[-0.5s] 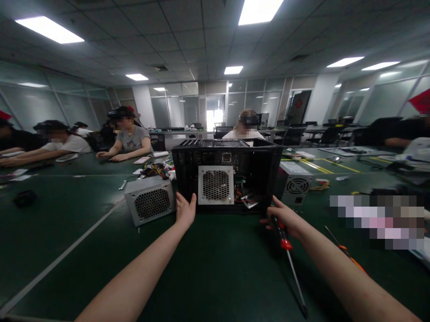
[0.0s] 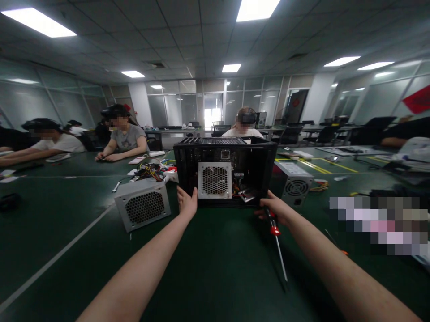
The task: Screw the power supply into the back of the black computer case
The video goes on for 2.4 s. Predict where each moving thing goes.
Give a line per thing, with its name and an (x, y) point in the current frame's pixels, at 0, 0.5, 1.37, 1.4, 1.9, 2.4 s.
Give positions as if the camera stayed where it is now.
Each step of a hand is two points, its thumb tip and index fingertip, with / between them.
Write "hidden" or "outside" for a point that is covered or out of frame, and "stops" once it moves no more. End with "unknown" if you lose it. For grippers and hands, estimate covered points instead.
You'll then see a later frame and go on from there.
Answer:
red and black screwdriver: (277, 235) (270, 224) (211, 229) (208, 227) (190, 236) (191, 235)
left hand: (194, 188)/(178, 186) (196, 185)/(179, 184) (210, 235)/(208, 233) (208, 233)/(205, 232) (195, 226)/(190, 223) (196, 226)/(191, 221)

